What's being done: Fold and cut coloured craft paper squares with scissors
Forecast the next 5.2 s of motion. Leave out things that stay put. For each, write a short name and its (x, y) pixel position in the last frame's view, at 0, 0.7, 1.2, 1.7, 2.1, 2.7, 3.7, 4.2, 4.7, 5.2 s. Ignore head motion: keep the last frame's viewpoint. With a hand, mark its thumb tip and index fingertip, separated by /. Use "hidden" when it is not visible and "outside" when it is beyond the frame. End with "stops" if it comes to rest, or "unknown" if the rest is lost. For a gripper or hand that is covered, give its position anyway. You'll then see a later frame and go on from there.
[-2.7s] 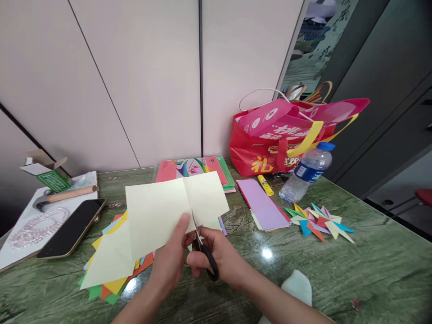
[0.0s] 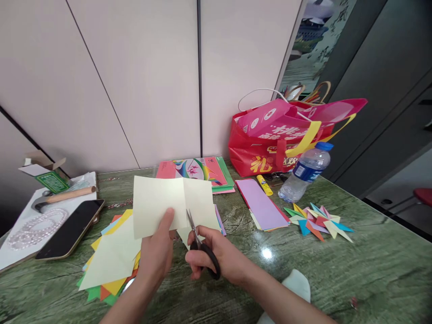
black-handled scissors: (200, 247) (207, 240) (202, 242) (203, 242) (203, 243) (203, 241) (207, 239) stops
pale yellow paper sheet: (173, 205) (169, 203) (173, 204) (177, 206) (177, 205) (177, 209) (180, 212) stops
left hand: (172, 206)/(163, 197) (171, 205)/(158, 193) (174, 210)/(163, 192) (179, 210)/(166, 194) (175, 208)/(164, 193) (179, 210)/(170, 198) (183, 215)/(174, 206) (185, 216)/(175, 205) (183, 217)/(173, 207) (181, 218)/(172, 209)
right hand: (188, 258)/(191, 246) (196, 247)/(185, 224) (191, 256)/(182, 228) (193, 252)/(187, 238) (193, 255)/(186, 237) (199, 254)/(188, 243) (200, 250)/(189, 243) (201, 250)/(193, 245) (199, 249)/(194, 246) (199, 250)/(196, 250)

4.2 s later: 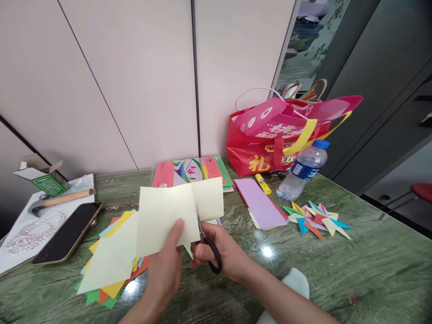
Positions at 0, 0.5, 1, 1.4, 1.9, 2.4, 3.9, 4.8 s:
black-handled scissors: (205, 240) (205, 240) (205, 240) (205, 240) (206, 240) (206, 240) (208, 236) (198, 259)
pale yellow paper sheet: (178, 213) (178, 214) (178, 215) (178, 215) (178, 217) (179, 217) hidden (174, 237)
left hand: (181, 217)/(172, 207) (180, 218)/(170, 209) (178, 220)/(169, 211) (181, 220)/(177, 214) (180, 222)/(172, 212) (179, 222)/(172, 212) unknown
right hand: (197, 251)/(190, 247) (196, 251)/(192, 248) (196, 252)/(193, 252) (192, 250)/(194, 253) (193, 249)/(195, 252) (192, 249)/(198, 257) (197, 243)/(195, 243) (187, 289)/(194, 269)

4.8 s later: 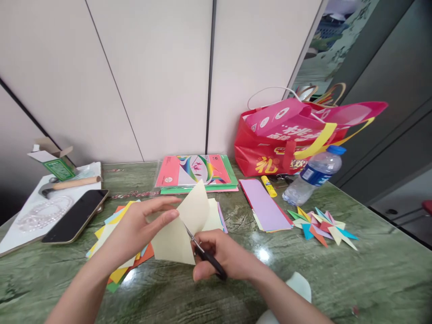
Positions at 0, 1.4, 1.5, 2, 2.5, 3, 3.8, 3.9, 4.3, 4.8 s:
black-handled scissors: (203, 253) (205, 266) (205, 266) (206, 269) (206, 269) (211, 268) (203, 265) stops
pale yellow paper sheet: (181, 229) (163, 266) (163, 266) (160, 267) (160, 267) (161, 267) (167, 279) stops
left hand: (178, 212)/(182, 204) (174, 223)/(165, 245) (174, 223)/(165, 246) (174, 224)/(163, 248) (173, 225)/(160, 248) (168, 229)/(181, 211) (173, 251)/(188, 234) stops
right hand: (193, 281)/(198, 262) (191, 301)/(189, 275) (191, 301)/(189, 276) (191, 302)/(193, 276) (194, 292)/(190, 278) (195, 288)/(191, 276) (186, 299)/(183, 276) (187, 298)/(183, 276) (187, 298)/(186, 276) (188, 294)/(188, 277)

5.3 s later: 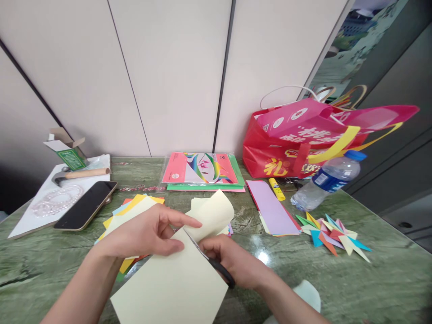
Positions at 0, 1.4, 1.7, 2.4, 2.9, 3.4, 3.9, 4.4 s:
black-handled scissors: (211, 260) (224, 221) (226, 220) (233, 213) (233, 212) (240, 209) (228, 221) (224, 226)
pale yellow paper sheet: (174, 274) hidden (123, 233) (128, 228) stops
pale yellow paper sheet: (200, 214) (200, 214) (200, 214) (200, 214) (206, 224) (214, 209) (205, 222) (203, 220)
right hand: (196, 287)/(195, 275) (210, 224)/(216, 217) (222, 222)/(222, 212) (226, 215)/(226, 205) (224, 214)/(226, 205) (226, 209)/(232, 200) (222, 229)/(214, 207) (224, 233)/(210, 213)

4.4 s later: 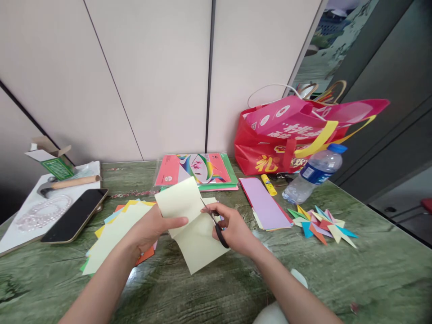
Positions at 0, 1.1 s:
black-handled scissors: (217, 226) (206, 239)
pale yellow paper sheet: (191, 223) (173, 197)
left hand: (188, 220)/(189, 199) (183, 199)/(180, 189)
right hand: (217, 233)/(202, 214) (191, 250)/(191, 234)

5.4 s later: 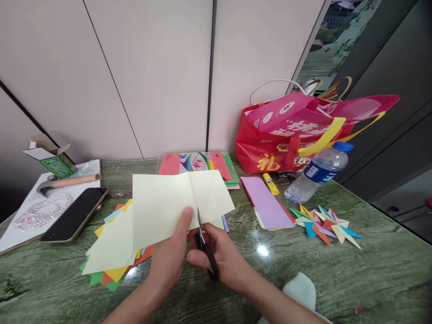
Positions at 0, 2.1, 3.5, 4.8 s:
black-handled scissors: (204, 246) (207, 244) (210, 243) (211, 252)
pale yellow paper sheet: (179, 205) hidden (184, 207) (175, 219)
right hand: (188, 264)/(189, 241) (188, 253)/(193, 239) (191, 247)/(193, 236) (195, 273)/(201, 248)

